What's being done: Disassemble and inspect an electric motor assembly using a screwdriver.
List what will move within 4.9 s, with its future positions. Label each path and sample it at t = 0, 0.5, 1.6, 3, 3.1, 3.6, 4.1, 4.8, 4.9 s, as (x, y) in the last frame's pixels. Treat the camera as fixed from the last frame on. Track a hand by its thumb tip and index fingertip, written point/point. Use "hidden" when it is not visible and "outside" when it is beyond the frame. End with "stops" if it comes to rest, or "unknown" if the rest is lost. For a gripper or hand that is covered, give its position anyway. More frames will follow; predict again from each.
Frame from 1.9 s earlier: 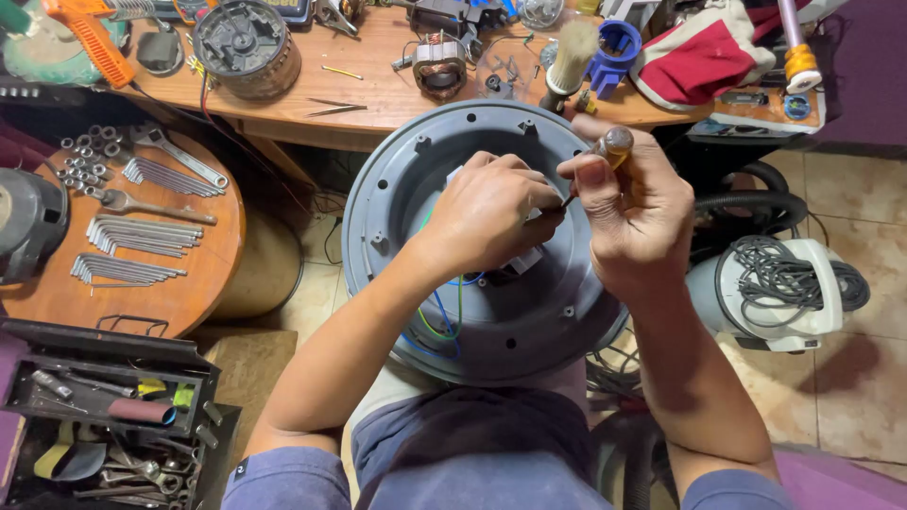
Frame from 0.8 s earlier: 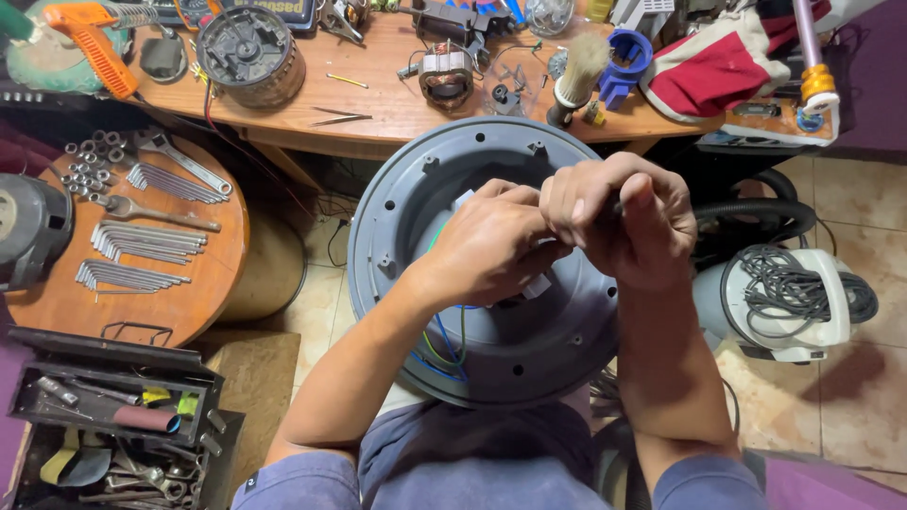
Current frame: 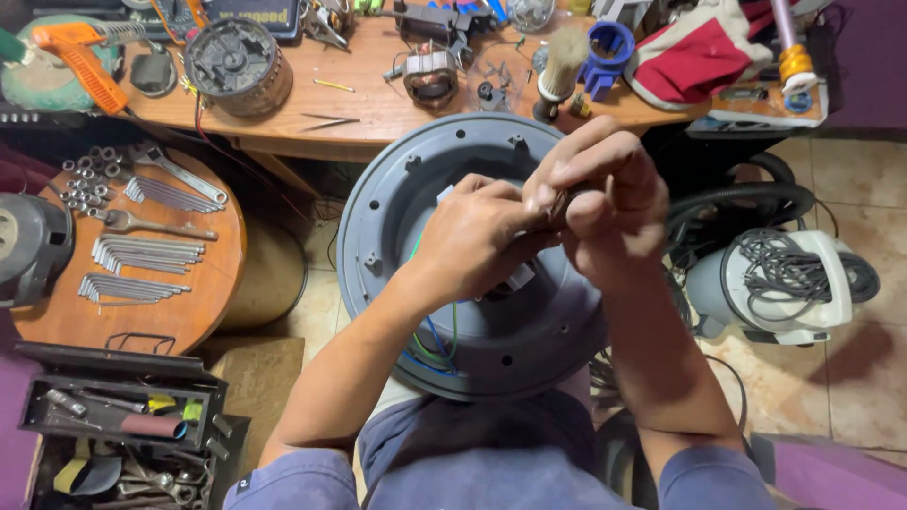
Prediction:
amber-handled screwdriver: (564, 208) (557, 210) (564, 212) (556, 214) (556, 217) (554, 218) (524, 215) (545, 238) (539, 246)
left hand: (546, 242)/(534, 235) (534, 241)/(550, 220) (550, 249)/(558, 231) (544, 247)/(542, 236) (548, 249)/(543, 240) (543, 245)/(540, 239) (540, 232)/(520, 240) (563, 239)/(525, 262) (564, 239)/(528, 261)
right hand: (592, 198)/(564, 176) (594, 194)/(571, 165) (567, 208)/(589, 165) (537, 257)/(541, 242) (534, 254)/(544, 234) (534, 255)/(539, 231) (535, 248)/(533, 230) (534, 236)/(536, 222) (543, 245)/(536, 233)

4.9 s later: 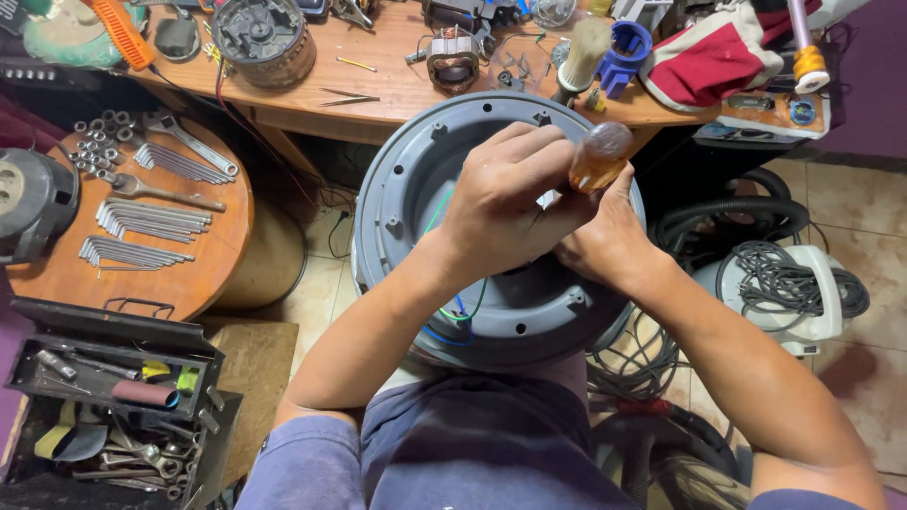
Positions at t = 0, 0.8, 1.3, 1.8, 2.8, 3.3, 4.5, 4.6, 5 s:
amber-handled screwdriver: (587, 176) (440, 137) (442, 137) (433, 138) (412, 141) (417, 142) (422, 149) stops
left hand: (612, 169)/(575, 191) (508, 137)/(498, 165) (509, 143)/(503, 170) (498, 140)/(496, 165) (477, 142)/(479, 165) (479, 143)/(480, 168) (484, 150)/(485, 176) stops
right hand: (564, 219)/(557, 207) (567, 230)/(564, 225) (562, 230)/(556, 199) (551, 225)/(553, 203) (562, 228)/(556, 220) (559, 229)/(564, 221) (550, 224)/(557, 219) (551, 226)/(557, 212) (556, 231)/(558, 197)

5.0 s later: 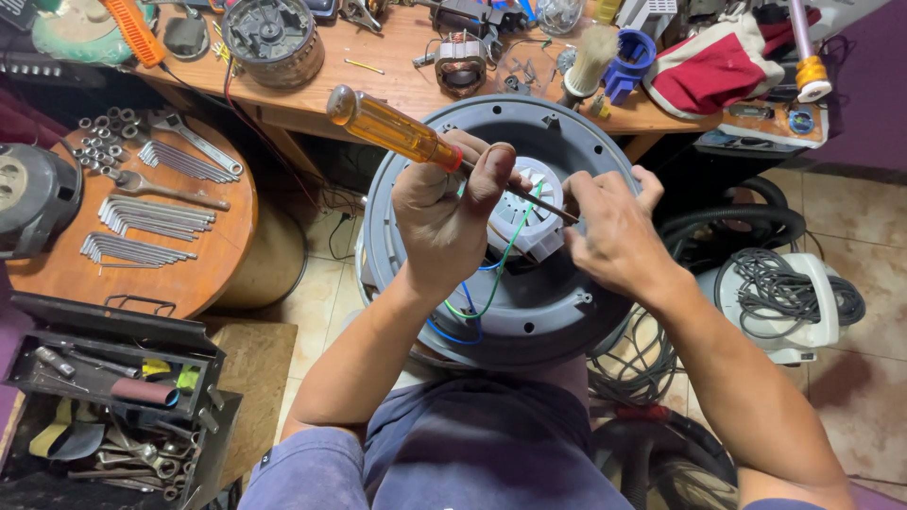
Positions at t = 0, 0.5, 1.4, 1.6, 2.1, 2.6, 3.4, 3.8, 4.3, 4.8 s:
amber-handled screwdriver: (442, 153) (390, 223) (499, 426) (496, 431) (550, 341) (527, 277) (522, 263) (520, 259) (523, 254) (501, 258)
left hand: (505, 155)/(502, 180) (454, 238)/(450, 223) (486, 426)/(475, 424) (484, 430)/(483, 428) (510, 380)/(546, 357) (516, 295)/(522, 277) (512, 274)/(517, 257) stops
right hand: (566, 234)/(568, 202) (603, 289)/(600, 263) (539, 313)/(546, 315) (556, 304)/(564, 304) (601, 459)/(657, 303) (489, 280)/(497, 245) (486, 266)/(484, 237) (484, 264)/(480, 231) (482, 250)/(481, 211) (521, 236)/(472, 221)

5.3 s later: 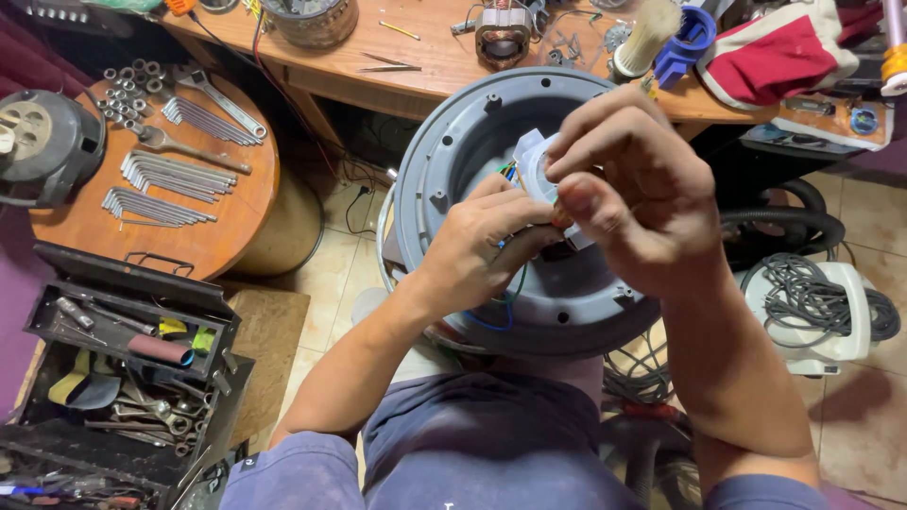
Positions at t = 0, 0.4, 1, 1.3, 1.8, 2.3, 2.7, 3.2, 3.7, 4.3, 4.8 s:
amber-handled screwdriver: (563, 213) (562, 204) (570, 200) (566, 215) (579, 207) (566, 205) (535, 200) stops
left hand: (553, 241)/(564, 224) (564, 240)/(574, 199) (559, 236)/(570, 215) (556, 239)/(551, 226) (564, 238)/(560, 219) (560, 238)/(565, 216) (537, 231)/(539, 213) (536, 226)/(532, 209) (535, 228)/(535, 208) (530, 228)/(529, 206) (536, 213)/(534, 204)
right hand: (569, 187)/(560, 174) (587, 197)/(568, 152) (571, 215)/(568, 143) (556, 243)/(565, 155) (567, 224)/(582, 154) (634, 222)/(638, 197) (558, 276)/(549, 249) (542, 268)/(557, 271) (519, 267)/(531, 268) (529, 264)/(540, 265) (523, 247)/(531, 246)

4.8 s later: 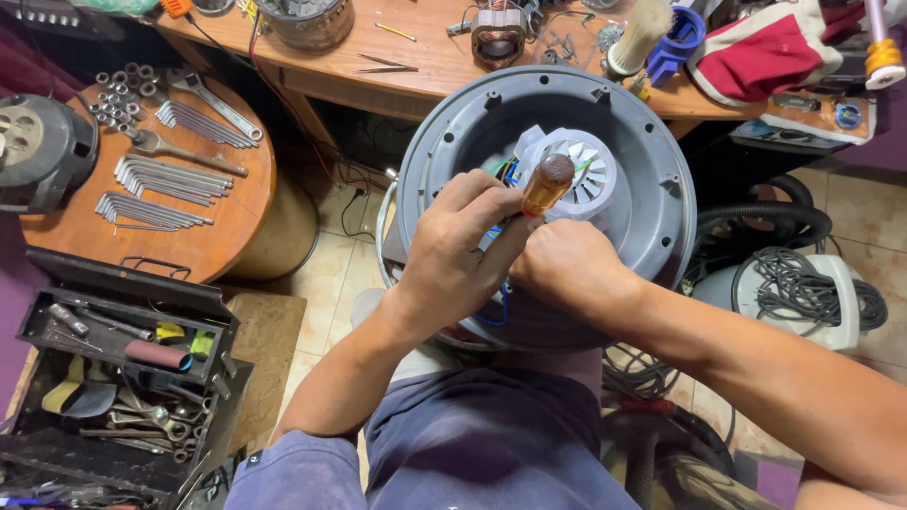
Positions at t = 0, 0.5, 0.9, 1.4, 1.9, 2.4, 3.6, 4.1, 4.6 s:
amber-handled screwdriver: (540, 197) (540, 197) (537, 196) (536, 196) (518, 189) (446, 304) (424, 283) (489, 105) (505, 62)
left hand: (538, 209)/(537, 201) (537, 211)/(535, 209) (540, 212)/(533, 209) (538, 212)/(532, 212) (533, 211)/(533, 208) (499, 324)/(499, 306) (469, 305)/(470, 286) (497, 170)/(509, 130) (508, 157)/(516, 99)
right hand: (520, 245)/(528, 244) (515, 242)/(524, 252) (524, 238)/(525, 233) (520, 242)/(522, 236) (515, 269)/(535, 263) (600, 359)/(598, 334) (557, 474)/(540, 454) (492, 140)/outside (495, 79)/outside

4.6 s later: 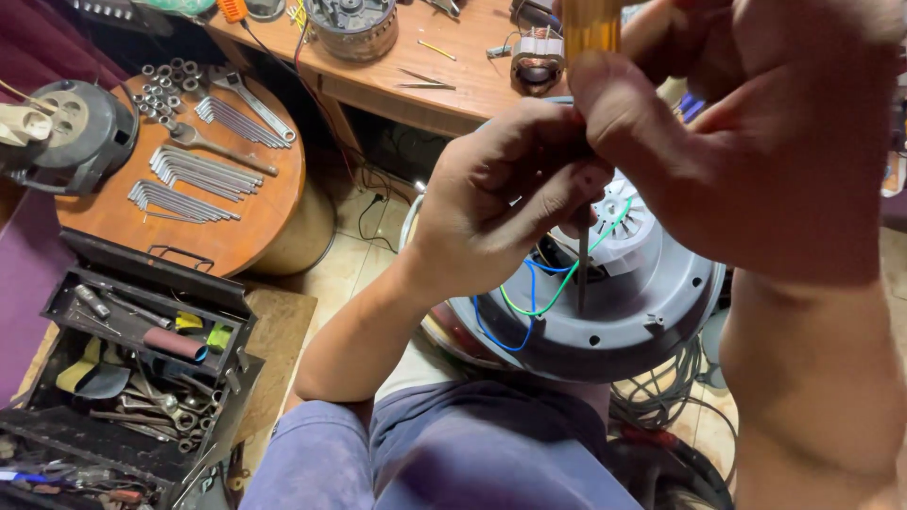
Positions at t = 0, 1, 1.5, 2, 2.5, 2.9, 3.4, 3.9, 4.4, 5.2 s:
amber-handled screwdriver: (591, 92) (558, 162) (560, 165) (559, 177) (560, 154) (564, 155) (563, 156) (566, 158) (576, 160) (577, 158)
left hand: (579, 182)/(593, 127) (540, 195)/(553, 180) (549, 197)/(555, 178) (561, 198)/(543, 195) (551, 192)/(549, 180) (548, 198)/(565, 173) (551, 194)/(559, 169) (537, 211)/(534, 195) (522, 193)/(520, 194) (523, 194)/(522, 193)
right hand: (577, 106)/(621, 19) (555, 175)/(571, 109) (551, 150)/(555, 113) (568, 164)/(544, 119) (545, 160)/(549, 114) (583, 161)/(553, 76) (563, 161)/(551, 91) (567, 161)/(563, 94) stops

